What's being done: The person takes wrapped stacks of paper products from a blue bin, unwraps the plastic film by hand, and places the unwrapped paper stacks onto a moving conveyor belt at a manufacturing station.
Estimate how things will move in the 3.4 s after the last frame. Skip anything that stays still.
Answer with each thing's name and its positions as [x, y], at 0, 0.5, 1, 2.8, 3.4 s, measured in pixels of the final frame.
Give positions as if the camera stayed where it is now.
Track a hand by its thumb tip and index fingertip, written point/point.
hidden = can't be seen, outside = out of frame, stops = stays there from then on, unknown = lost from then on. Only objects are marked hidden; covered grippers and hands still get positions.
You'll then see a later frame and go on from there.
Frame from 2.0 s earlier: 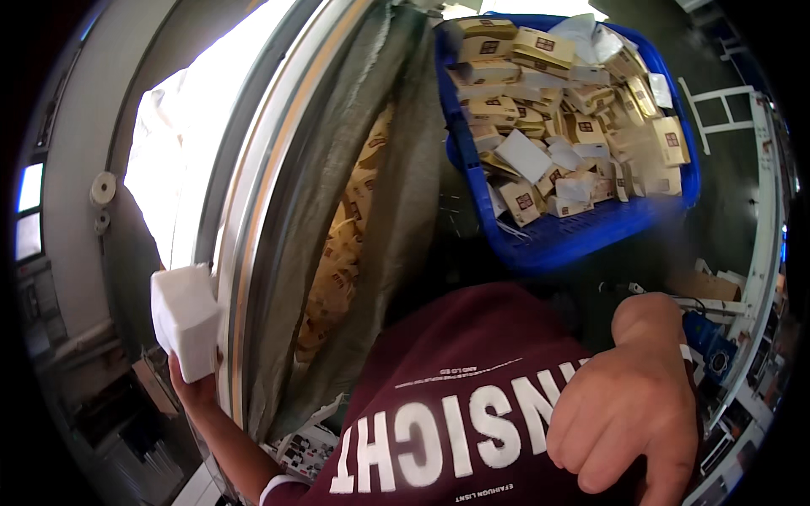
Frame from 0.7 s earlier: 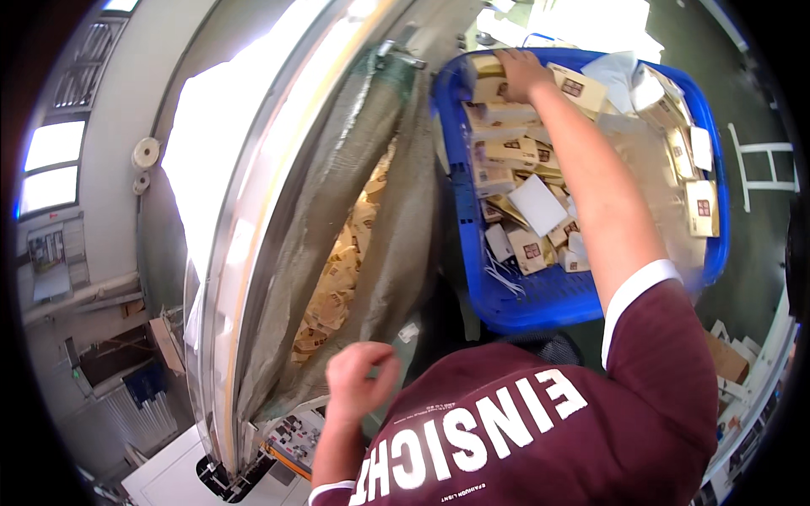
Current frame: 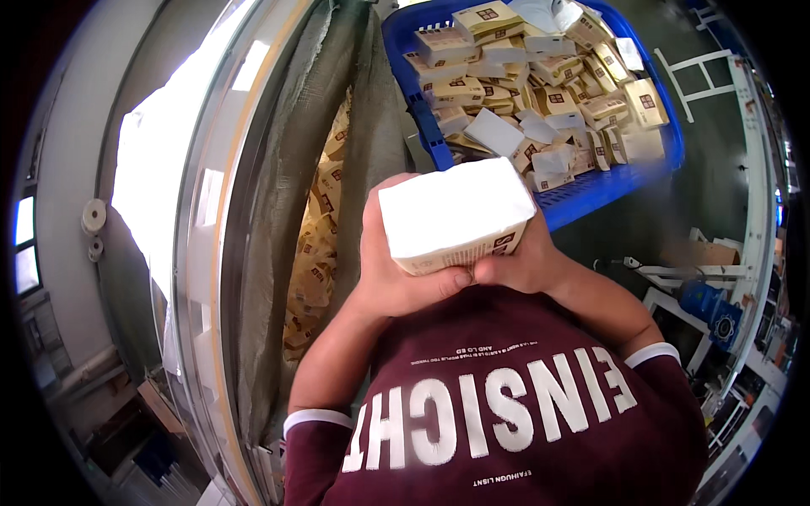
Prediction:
tissue stack pack: [456, 215] [469, 279] [482, 218] [417, 256] [428, 237]
left hand: [469, 269]/[416, 184] [456, 256]/[460, 198] [457, 236]/[445, 189] [403, 259]/[377, 241] [414, 242]/[385, 222]
right hand: [479, 259]/[469, 169] [507, 205]/[451, 195] [457, 190]/[440, 147] [507, 130]/[510, 127] [503, 135]/[504, 133]

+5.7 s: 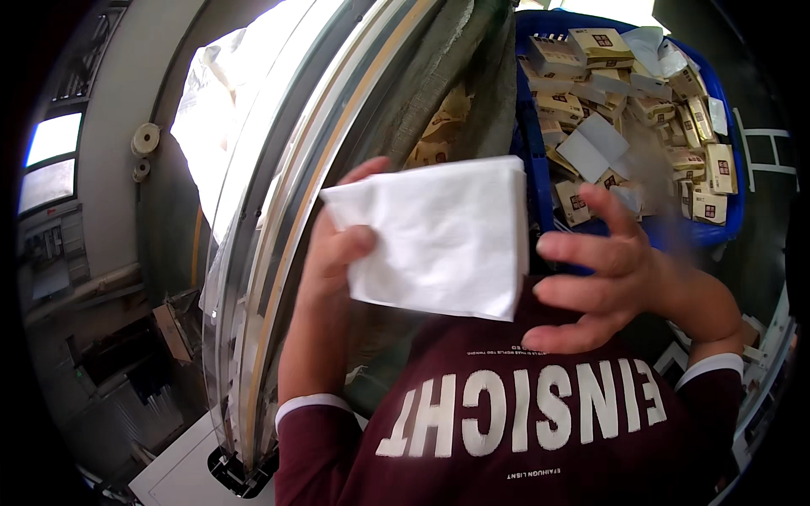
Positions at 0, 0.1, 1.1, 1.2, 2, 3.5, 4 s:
tissue stack pack: [430, 238] [241, 176] hidden hidden hidden hidden hidden
tissue stack pack: [685, 159] [685, 159] [683, 142] [691, 154] [552, 243] [382, 239] [488, 222]
yellow plastic wrapper: hidden hidden [675, 143] [681, 155] [544, 248] [444, 124] hidden
left hand: [335, 237]/[363, 175] [210, 233]/[239, 180] [504, 252]/[503, 244] [526, 239]/[525, 222] [545, 240]/[519, 203] [359, 254]/[386, 230] [437, 222]/[450, 203]
right hand: [557, 290]/[553, 292] [603, 236]/[608, 205] [684, 160]/[688, 153] [692, 162]/[693, 152] [559, 199]/[536, 193] [457, 180]/[452, 178] [544, 206]/[493, 191]

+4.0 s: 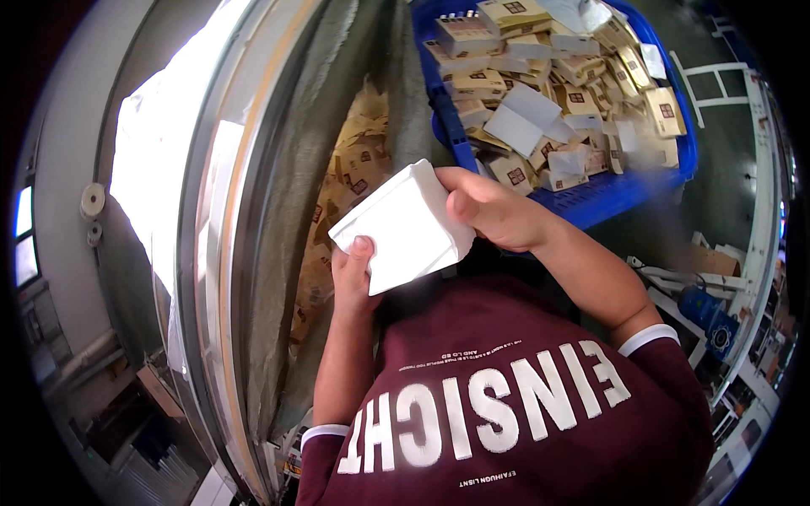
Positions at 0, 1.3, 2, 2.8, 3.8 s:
tissue stack pack: [402, 228] [478, 212] [476, 217] [493, 212] [582, 271]
loose white tissue sheet: [523, 119] [504, 138] [499, 149] [530, 118] [583, 252]
left hand: [358, 235]/[373, 209] [439, 245]/[409, 236] [441, 249]/[408, 240] [438, 227]/[426, 203] [544, 255]/[547, 208]
right hand: [456, 200]/[410, 191] [520, 125]/[520, 123] [515, 141]/[512, 141] [534, 135]/[537, 132] [600, 280]/[608, 277]

